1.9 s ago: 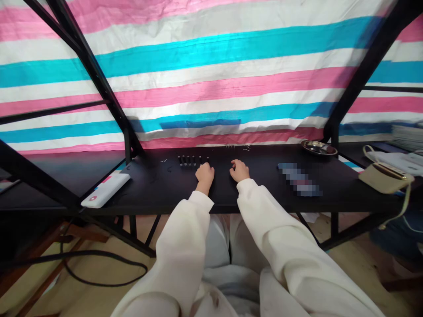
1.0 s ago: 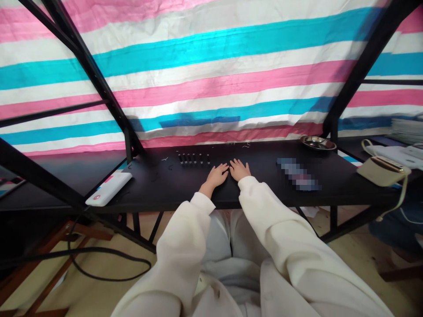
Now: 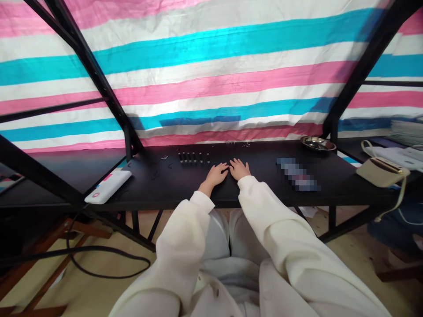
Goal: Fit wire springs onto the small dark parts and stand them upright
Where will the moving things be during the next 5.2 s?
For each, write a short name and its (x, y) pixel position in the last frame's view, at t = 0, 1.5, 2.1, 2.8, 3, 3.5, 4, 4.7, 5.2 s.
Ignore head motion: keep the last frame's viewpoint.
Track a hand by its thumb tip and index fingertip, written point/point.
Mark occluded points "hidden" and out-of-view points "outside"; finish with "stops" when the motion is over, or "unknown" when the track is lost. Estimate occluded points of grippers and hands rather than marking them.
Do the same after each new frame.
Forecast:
small dark cylindrical part: (208, 158) (223, 160) stops
left hand: (227, 172)/(231, 166) (223, 164)/(225, 156) (220, 158)/(217, 157) (224, 160)/(221, 160) (222, 160)/(221, 161) (220, 159)/(221, 165) (218, 158)/(220, 168) (225, 162)/(222, 162) (226, 162)/(222, 164)
right hand: (230, 166)/(229, 161) (228, 161)/(226, 158) (227, 159)/(227, 158) (229, 157)/(229, 159) (228, 157)/(229, 159) (228, 158)/(228, 160) (227, 158)/(227, 160) (227, 158)/(228, 159) (221, 168)/(223, 168)

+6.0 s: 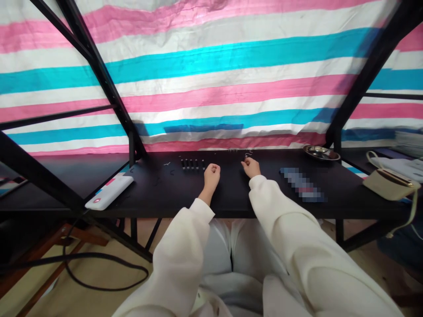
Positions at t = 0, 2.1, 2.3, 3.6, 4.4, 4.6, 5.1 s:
small dark cylindrical part: (203, 164) (202, 164) (205, 165) (231, 170) (227, 169) (228, 169) (239, 166)
left hand: (219, 167)/(219, 170) (211, 170)/(207, 163) unknown
right hand: (241, 162)/(243, 164) (241, 175)/(241, 174) (238, 176)/(237, 177) (234, 167)/(235, 167) (229, 173)/(231, 173) (228, 176)/(230, 176) (233, 170)/(235, 172)

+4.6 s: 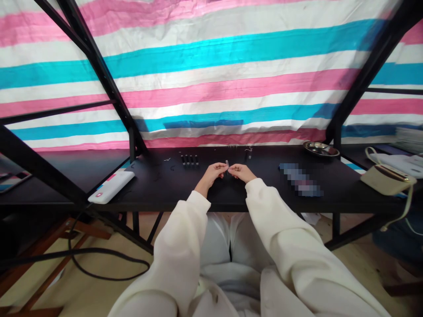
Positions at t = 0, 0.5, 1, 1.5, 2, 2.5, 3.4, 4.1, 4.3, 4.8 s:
small dark cylindrical part: (227, 165) (238, 162) (248, 154) stops
small dark cylindrical part: (196, 159) (196, 159) (196, 159) (196, 159) (196, 159) (196, 159) (196, 160) (202, 159) (220, 162) (228, 165)
left hand: (229, 168)/(228, 167) (222, 164)/(224, 165) (223, 168)/(224, 170) (223, 169)/(225, 171) (223, 169)/(225, 171) (223, 169)/(225, 171) (207, 165)/(202, 159) (212, 163)/(209, 155) (222, 165)/(224, 161) (221, 161)/(229, 163)
right hand: (227, 171)/(230, 171) (232, 166)/(235, 167) (246, 158)/(247, 159) (246, 158)/(247, 159) (248, 160)/(248, 160) (247, 161)/(251, 160) (237, 170)/(240, 173) (236, 170)/(239, 173) (233, 168)/(234, 169) (229, 169)/(229, 167)

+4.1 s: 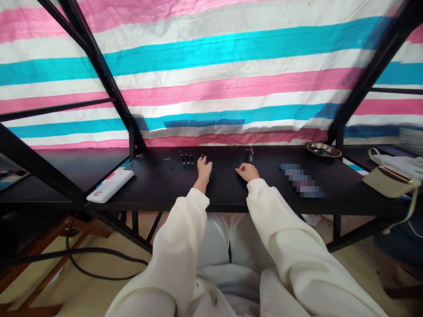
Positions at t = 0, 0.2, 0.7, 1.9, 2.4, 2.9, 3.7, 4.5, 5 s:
small dark cylindrical part: (202, 158) (220, 162) (228, 165) (230, 165) (229, 165) (229, 165) (229, 165) (231, 162) (230, 166)
left hand: (212, 163)/(209, 155) (223, 165)/(224, 161) (222, 161)/(229, 163) (227, 166)/(225, 168) (224, 163)/(226, 171) (223, 161)/(226, 171) (224, 163)/(225, 168) (227, 166)/(225, 166) (231, 168)/(228, 169)
right hand: (236, 170)/(240, 173) (233, 168)/(235, 169) (230, 169)/(229, 167) (233, 163)/(234, 164) (233, 162)/(234, 164) (233, 162)/(234, 163) (233, 163)/(234, 164) (236, 160)/(236, 161) (228, 174)/(229, 173)

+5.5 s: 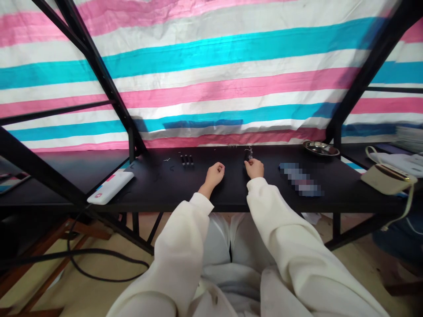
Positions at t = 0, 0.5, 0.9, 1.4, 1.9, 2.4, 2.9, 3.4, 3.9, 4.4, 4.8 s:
small dark cylindrical part: (191, 160) (191, 160) (191, 160) (191, 160) (191, 160) (191, 160) (191, 160) (210, 162) (229, 164) (231, 162) (227, 166)
left hand: (223, 169)/(224, 169) (223, 170)/(224, 171) (223, 170)/(224, 170) (222, 170)/(224, 170) (221, 169)/(223, 166) (205, 165)/(196, 158) (202, 163)/(195, 157) (211, 164)/(211, 158) (223, 166)/(227, 162) (217, 162)/(220, 161) (225, 167)/(228, 168)
right hand: (245, 162)/(245, 164) (244, 160)/(245, 161) (244, 159)/(245, 160) (250, 162)/(250, 161) (249, 164)/(252, 164) (245, 168)/(245, 169) (245, 168)/(245, 169) (238, 167)/(239, 169) (232, 164)/(233, 164) (234, 162)/(235, 162) (230, 167)/(231, 168)

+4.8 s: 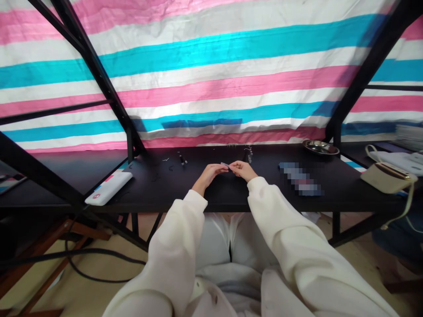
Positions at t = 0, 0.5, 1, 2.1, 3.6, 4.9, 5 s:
small dark cylindrical part: (226, 166) (231, 167) (232, 166) (248, 159) stops
left hand: (224, 167)/(227, 168) (225, 168)/(227, 170) (227, 171)/(226, 171) (223, 171)/(223, 170) (205, 164)/(200, 158) (222, 170)/(224, 168) (228, 174)/(230, 172)
right hand: (229, 167)/(230, 167) (227, 174)/(230, 173) (229, 170)/(232, 170) (245, 163)/(246, 163) (239, 170)/(240, 172) (235, 167)/(235, 169) (235, 167)/(234, 169)

